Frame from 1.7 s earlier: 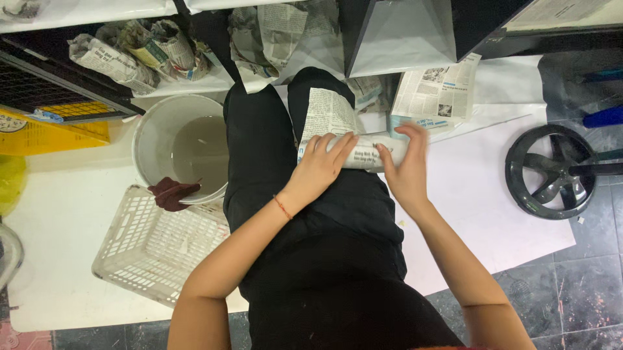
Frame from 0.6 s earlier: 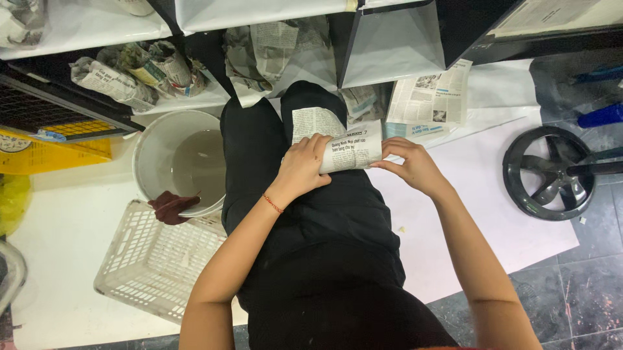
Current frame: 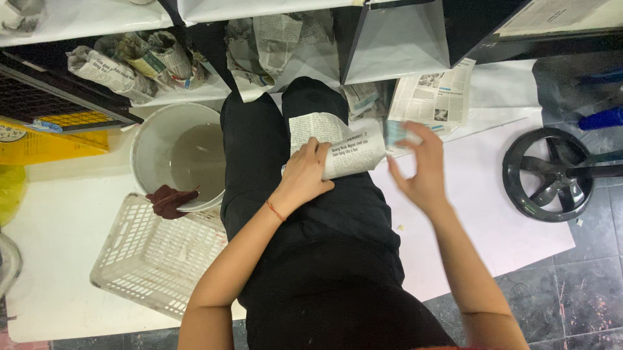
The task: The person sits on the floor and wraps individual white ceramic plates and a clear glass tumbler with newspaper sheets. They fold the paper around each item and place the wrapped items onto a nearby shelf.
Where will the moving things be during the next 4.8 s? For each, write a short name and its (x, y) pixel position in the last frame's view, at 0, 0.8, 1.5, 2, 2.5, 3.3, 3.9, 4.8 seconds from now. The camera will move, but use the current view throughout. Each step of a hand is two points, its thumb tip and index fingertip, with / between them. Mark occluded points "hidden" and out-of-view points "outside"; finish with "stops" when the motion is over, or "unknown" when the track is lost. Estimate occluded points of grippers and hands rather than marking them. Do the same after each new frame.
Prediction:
newspaper-wrapped glass tumbler: (345, 153) (327, 147) (323, 142) (325, 129) (336, 183) (331, 175) stops
left hand: (329, 185)/(329, 146) (324, 172)/(320, 132) (316, 166)/(309, 130) (319, 155)/(308, 127) (350, 199)/(338, 166) (348, 210)/(352, 178) (350, 204)/(344, 176) (352, 197)/(338, 170)
right hand: (386, 164)/(390, 148) (334, 154)/(324, 127) (326, 146)/(313, 125) (346, 135)/(350, 108) (361, 188)/(369, 171) (359, 175)/(371, 170) (349, 198)/(366, 184) (346, 203)/(350, 191)

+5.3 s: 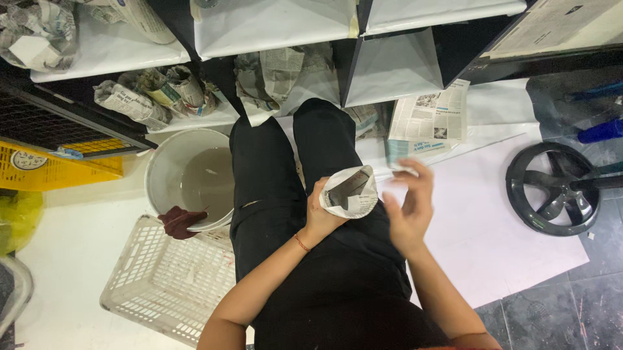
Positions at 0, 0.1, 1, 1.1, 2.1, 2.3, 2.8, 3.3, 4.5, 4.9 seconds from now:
newspaper-wrapped glass tumbler: (348, 192) (347, 193) (355, 198) (358, 202) (354, 196) (351, 196) (347, 194) (347, 193) (285, 155) (96, 62)
left hand: (361, 209)/(337, 180) (360, 209)/(337, 180) (362, 212)/(343, 182) (363, 214)/(346, 184) (363, 210)/(346, 181) (364, 208)/(343, 180) (364, 210)/(343, 181) (361, 209)/(340, 181) (313, 171)/(280, 151) (156, 78)/(98, 86)
right hand: (376, 194)/(382, 182) (378, 185)/(384, 162) (364, 187)/(371, 174) (363, 186)/(367, 171) (362, 197)/(354, 187) (359, 198)/(352, 188) (349, 209)/(354, 204) (348, 218)/(349, 208) (282, 176)/(276, 145) (213, 149)/(210, 98)

